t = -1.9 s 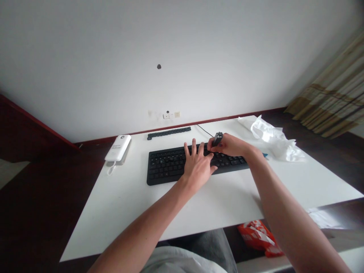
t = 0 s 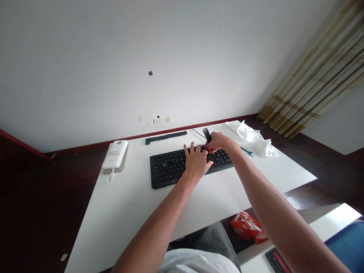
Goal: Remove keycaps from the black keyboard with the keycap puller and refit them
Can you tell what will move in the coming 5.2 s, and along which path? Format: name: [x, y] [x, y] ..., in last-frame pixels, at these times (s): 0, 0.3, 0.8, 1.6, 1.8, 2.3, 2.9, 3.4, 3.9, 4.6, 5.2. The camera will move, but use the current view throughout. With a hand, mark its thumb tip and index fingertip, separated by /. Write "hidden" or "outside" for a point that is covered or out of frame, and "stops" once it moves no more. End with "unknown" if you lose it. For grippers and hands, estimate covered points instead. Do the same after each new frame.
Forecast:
black keycap puller tool: [208, 137] [204, 134] [227, 130] [224, 138] [222, 144] stops
black keycap: [165, 164] [165, 164] [165, 164] [165, 164] [165, 164] [165, 164] [161, 164] [160, 145] [159, 148] [158, 146] [152, 144]
left hand: [212, 162]/[207, 154] [212, 160]/[208, 153] [212, 155]/[208, 149] [147, 145]/[149, 146] [147, 145]/[149, 146] [142, 144]/[145, 144] [143, 143]/[146, 144] [143, 144]/[146, 144] [144, 144]/[146, 145] [144, 145]/[146, 146] [146, 147]/[149, 147]
right hand: [207, 151]/[206, 148] [205, 149]/[204, 146] [217, 140]/[218, 142] [224, 142]/[227, 143] [225, 146]/[227, 144] [191, 147]/[190, 146] [162, 169]/[159, 166] [161, 147]/[159, 146] [162, 149]/[159, 146] [162, 146]/[162, 148] [158, 145]/[154, 147]

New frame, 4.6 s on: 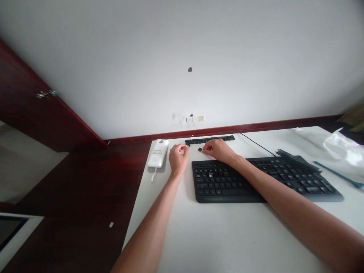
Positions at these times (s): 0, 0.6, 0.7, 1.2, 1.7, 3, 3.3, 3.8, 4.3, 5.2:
black keycap: [200, 149] [194, 147] [195, 146] [193, 145] stops
black keycap: [210, 175] [210, 175] [210, 175] [210, 175] [210, 175] hidden [210, 174] [205, 153] [204, 151] [198, 149]
left hand: [186, 147]/[188, 148] [187, 149]/[190, 149] [188, 151]/[192, 151] [189, 153]/[193, 151] [190, 153]/[193, 149] [191, 153]/[192, 148] [191, 153]/[192, 148] [191, 153]/[192, 148] [190, 153]/[192, 148] [194, 154]/[198, 154]
right hand: [205, 150]/[204, 152] [201, 149]/[195, 151] [200, 150]/[194, 150] [200, 147]/[196, 149] [199, 148]/[194, 147] [211, 167]/[206, 166] [214, 176]/[209, 175] [207, 153]/[204, 155] [205, 146]/[202, 147] [204, 148]/[201, 150]

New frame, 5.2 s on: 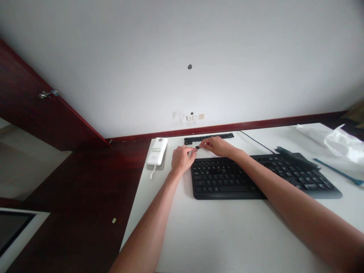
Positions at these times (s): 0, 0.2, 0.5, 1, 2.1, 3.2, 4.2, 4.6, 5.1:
right hand: [203, 145]/[200, 148] [202, 146]/[199, 148] [202, 146]/[198, 148] [203, 146]/[197, 148] [202, 146]/[196, 144] [220, 174]/[218, 170] [210, 148]/[207, 146] [210, 147]/[205, 145] [211, 146]/[209, 149]

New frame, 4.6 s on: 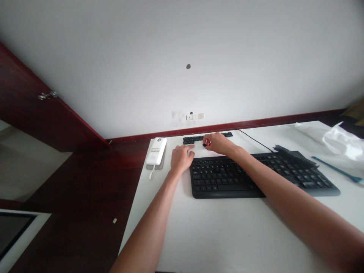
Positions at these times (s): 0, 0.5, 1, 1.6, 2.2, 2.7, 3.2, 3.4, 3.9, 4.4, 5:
black keycap: [204, 144] [203, 145] [200, 144] [196, 143] stops
left hand: [191, 152]/[194, 147] [192, 153]/[198, 151] [193, 154]/[199, 150] [192, 153]/[198, 150] [192, 153]/[197, 150] [186, 150]/[189, 148] [184, 149]/[183, 145] stops

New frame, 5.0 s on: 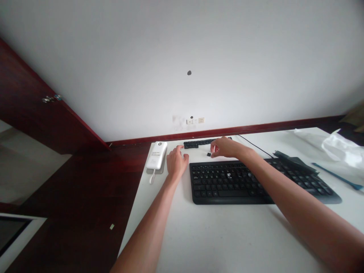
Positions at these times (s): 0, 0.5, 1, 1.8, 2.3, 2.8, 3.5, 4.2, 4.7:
black keycap: [209, 154] [208, 151] [207, 152] hidden hidden [201, 147] stops
right hand: [213, 157]/[213, 154] [210, 152]/[205, 153] [208, 154]/[207, 151] unknown

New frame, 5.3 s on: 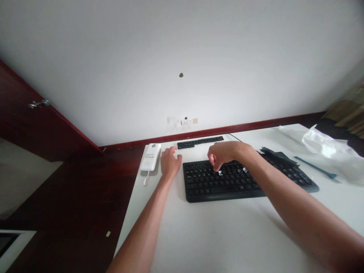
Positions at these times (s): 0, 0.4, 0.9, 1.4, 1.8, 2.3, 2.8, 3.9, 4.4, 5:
black keycap: hidden hidden [207, 153] [207, 153] [203, 151] [199, 147] [198, 146] hidden [196, 146] [196, 146]
right hand: [217, 169]/[215, 167] [213, 171]/[212, 169] [212, 151]/[209, 155] [215, 155]/[211, 158] [213, 151]/[206, 154] [206, 148]/[201, 150] [208, 146]/[203, 148] unknown

